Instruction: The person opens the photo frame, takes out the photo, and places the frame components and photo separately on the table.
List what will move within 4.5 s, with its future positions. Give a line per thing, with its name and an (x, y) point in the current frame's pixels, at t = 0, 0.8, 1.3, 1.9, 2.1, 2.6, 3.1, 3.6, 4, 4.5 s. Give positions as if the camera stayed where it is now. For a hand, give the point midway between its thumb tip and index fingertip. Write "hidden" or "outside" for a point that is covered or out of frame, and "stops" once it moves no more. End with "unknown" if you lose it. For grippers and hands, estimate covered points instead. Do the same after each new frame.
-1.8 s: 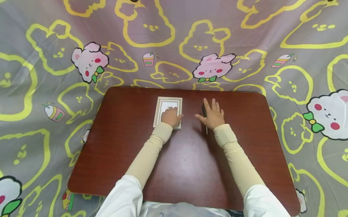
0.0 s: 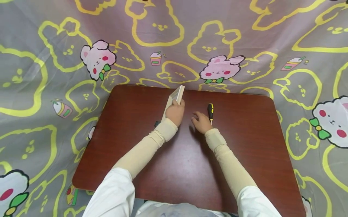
white photo frame: (174, 101) (193, 99) (194, 97) (191, 105) (191, 105) (190, 104) (190, 105) (189, 106) (189, 110) (187, 117)
left hand: (180, 103) (195, 106) (195, 103) (184, 99) (183, 99) (178, 98) (177, 100) (176, 102) (176, 106) (175, 114)
right hand: (192, 115) (190, 113) (191, 111) (195, 111) (196, 111) (198, 110) (201, 109) (202, 108) (201, 111) (198, 117)

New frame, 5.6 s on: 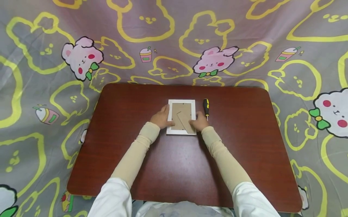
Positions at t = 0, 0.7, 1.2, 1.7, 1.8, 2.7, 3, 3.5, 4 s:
black and yellow screwdriver: (207, 110) (207, 110) (205, 110) (204, 110) (203, 110) (206, 101) (208, 91) (196, 99) (189, 113)
right hand: (193, 118) (192, 117) (201, 105) (204, 101) (204, 101) (212, 90) (213, 87) (209, 96) (202, 109)

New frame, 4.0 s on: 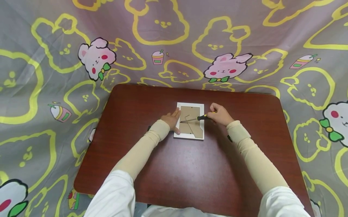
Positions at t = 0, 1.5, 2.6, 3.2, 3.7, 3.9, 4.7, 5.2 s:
black and yellow screwdriver: (202, 118) (203, 126) (202, 128) (200, 127) (195, 121) (192, 120) (181, 117) (185, 117)
right hand: (212, 114) (209, 126) (203, 130) (202, 128) (196, 122) (192, 119) (182, 116) (174, 116)

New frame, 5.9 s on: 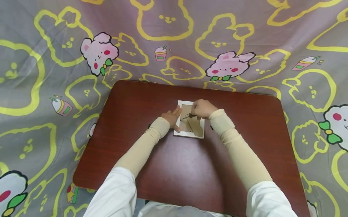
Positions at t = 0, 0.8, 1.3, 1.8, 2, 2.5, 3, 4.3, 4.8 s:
black and yellow screwdriver: (191, 115) (201, 111) (200, 110) stops
right hand: (193, 113) (203, 100) (200, 99) (199, 100) (199, 100) (197, 101) (200, 101) (201, 97) (197, 99)

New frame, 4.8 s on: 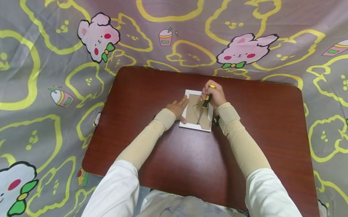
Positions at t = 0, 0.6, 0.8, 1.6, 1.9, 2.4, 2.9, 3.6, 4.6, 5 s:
black and yellow screwdriver: (206, 103) (208, 106) (209, 108) (208, 116) (218, 115) (203, 118) (202, 114) (201, 111) (209, 91) (208, 86)
right hand: (206, 90) (208, 93) (207, 98) (201, 112) (215, 105) (203, 119) (201, 118) (200, 115) (209, 89) (210, 81)

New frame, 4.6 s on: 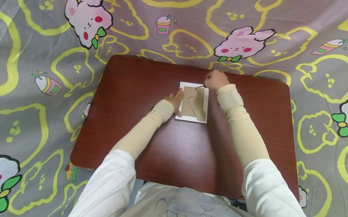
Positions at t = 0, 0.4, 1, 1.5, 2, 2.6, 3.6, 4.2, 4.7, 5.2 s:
black and yellow screwdriver: (207, 84) (206, 80) (208, 87) (209, 94) (183, 99) (182, 97) (182, 95) (201, 89) (215, 90) (239, 85)
right hand: (207, 83) (208, 74) (210, 85) (211, 86) (172, 95) (168, 92) (172, 93) (194, 85) (211, 81) (244, 69)

